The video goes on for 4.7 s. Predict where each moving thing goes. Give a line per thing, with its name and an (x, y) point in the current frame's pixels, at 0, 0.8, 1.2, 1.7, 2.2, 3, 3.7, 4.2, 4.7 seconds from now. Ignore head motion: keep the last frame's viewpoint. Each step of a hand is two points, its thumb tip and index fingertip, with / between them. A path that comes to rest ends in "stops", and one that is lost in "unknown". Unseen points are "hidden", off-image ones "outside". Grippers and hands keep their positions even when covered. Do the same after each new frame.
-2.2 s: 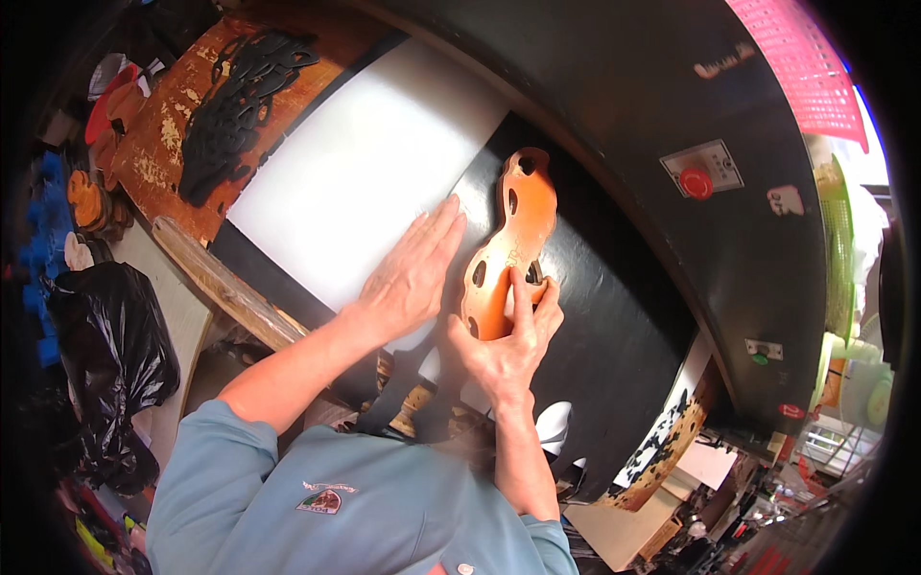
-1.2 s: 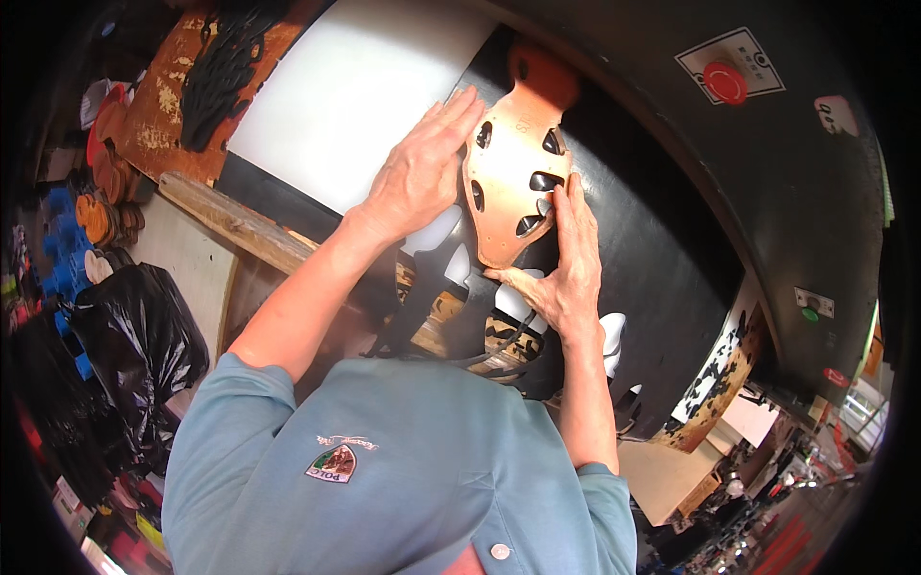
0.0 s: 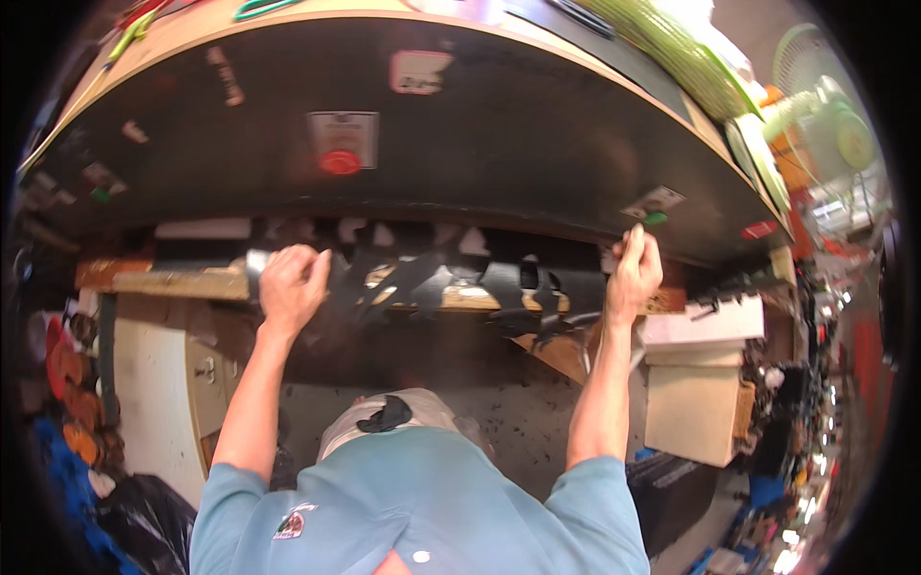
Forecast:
orange cutting die: hidden hidden (320, 190) (319, 196) (327, 199) (358, 172) (394, 198) (392, 201) (381, 209)
black leather sheet: (439, 266) (420, 265) (386, 239) (403, 215) (354, 209) stops
wooden sliding tray with white cutting board: (389, 273) (340, 272) (287, 244) (295, 251) (290, 235) stops
left hand: (323, 256)/(312, 271) (330, 259)/(315, 271) (335, 281)/(323, 284) (340, 321)/(323, 325) (296, 253)/(294, 253) (311, 231)/(310, 210) (331, 243)/(322, 208) (355, 247)/(352, 208) (328, 273)/(326, 258)
right hand: (630, 228)/(617, 236) (522, 271)/(526, 272) (497, 234)/(498, 232) (346, 211)/(370, 198) (378, 276)/(378, 247) (369, 199)/(376, 184) (398, 268)/(418, 212) (392, 271)/(406, 217) (381, 283)/(411, 215)

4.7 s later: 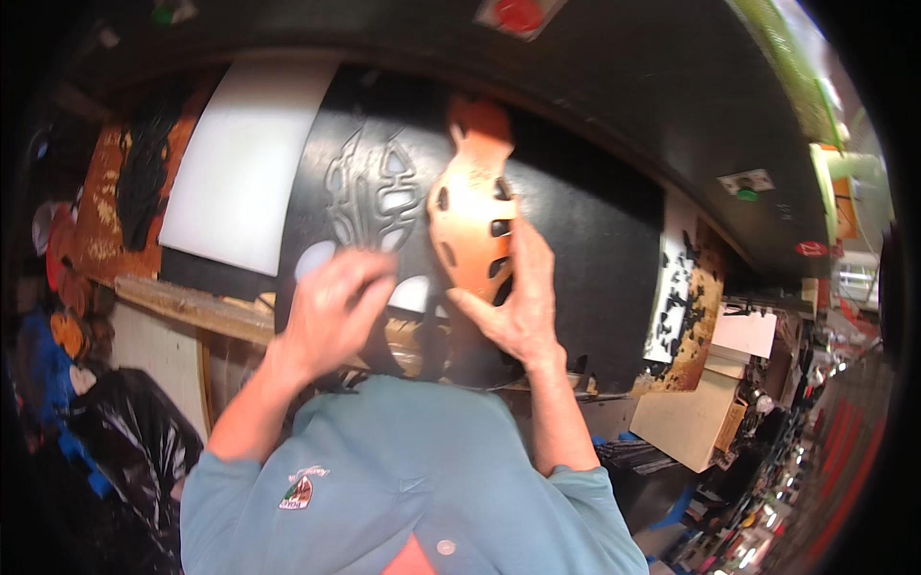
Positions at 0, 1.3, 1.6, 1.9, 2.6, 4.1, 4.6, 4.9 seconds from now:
orange cutting die: (476, 201) hidden hidden (474, 214) (473, 295) (583, 337) (543, 264) (537, 270)
black leather sheet: (511, 230) (493, 278) (491, 282) (476, 281) (468, 340) stops
wooden sliding tray with white cutting board: (410, 223) (448, 259) (438, 257) (421, 251) (414, 318) stops
left hand: (387, 286)/(386, 264) (427, 248)/(413, 253) (429, 246)/(415, 253) (423, 279)/(413, 286) (413, 334)/(410, 302) (433, 343)/(436, 299) (435, 285)/(437, 241) (456, 304)/(462, 260)
right hand: (454, 290)/(514, 212) (612, 284)/(617, 282) (609, 284)/(614, 281) (620, 305)/(621, 298) (439, 365)/(480, 305) (549, 393)/(595, 336) (511, 328)/(549, 275) (514, 342)/(543, 288)

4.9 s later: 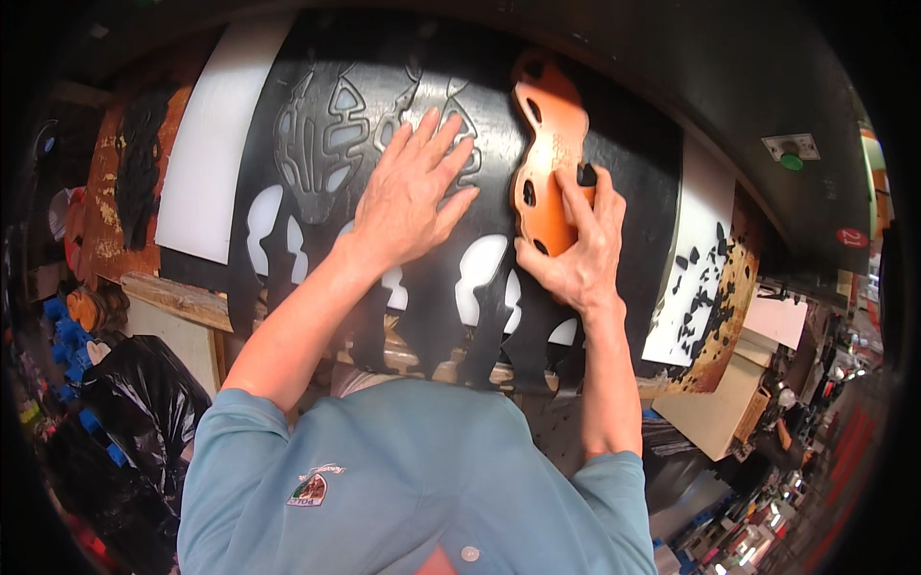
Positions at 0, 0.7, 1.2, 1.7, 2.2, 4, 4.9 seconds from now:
orange cutting die: (553, 155) (550, 185) (532, 193) hidden hidden (584, 172) (686, 235)
black leather sheet: (475, 187) (475, 187) (462, 238) (529, 305) (524, 301) (499, 219) (499, 219)
wooden sliding tray with white cutting board: (424, 187) (424, 187) (463, 235) (488, 271) (479, 259) (456, 217) (456, 217)
left hand: (464, 191)/(469, 137) (444, 175)/(454, 140) (461, 338)/(454, 344) (506, 301)/(491, 311) (513, 300)/(495, 305) (509, 205)/(513, 162) (536, 226)/(538, 172)
right hand: (530, 241)/(560, 172) (528, 267)/(601, 193) (527, 253)/(583, 203) (750, 316)/(743, 310) (651, 314)/(656, 320) (574, 264)/(608, 182) (660, 310)/(688, 248)

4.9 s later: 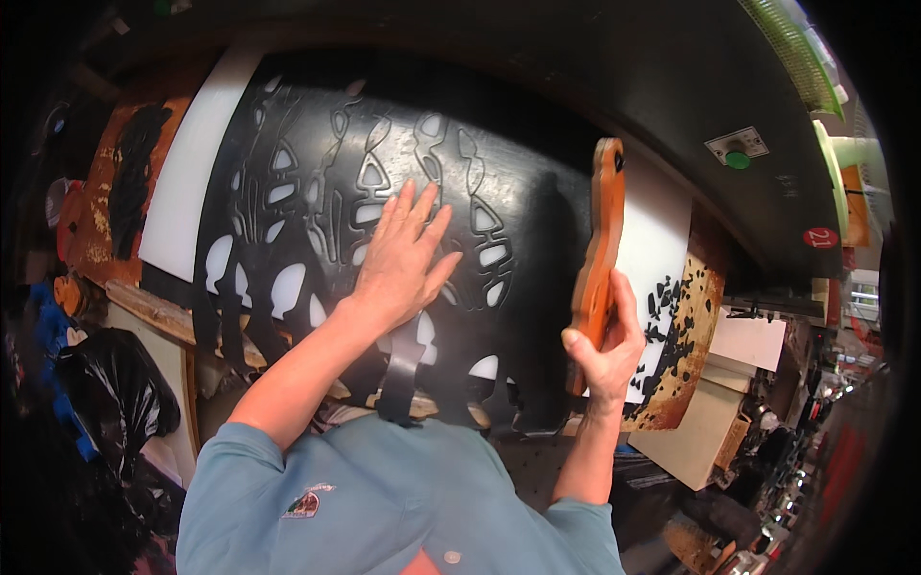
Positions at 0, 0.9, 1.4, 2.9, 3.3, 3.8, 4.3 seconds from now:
orange cutting die: (599, 259) (537, 220) (531, 225) (529, 227) (515, 270) (515, 330) (515, 324)
left hand: (449, 255)/(447, 205) (480, 203)/(490, 167) (472, 213)/(489, 180) (464, 198)/(476, 156) (461, 275)/(471, 217) (453, 337)/(461, 294) (458, 337)/(463, 289)
right hand: (566, 334)/(609, 272) (506, 292)/(552, 236) (497, 294)/(556, 232) (506, 303)/(543, 241) (488, 350)/(530, 291) (479, 405)/(521, 348) (483, 399)/(522, 342)

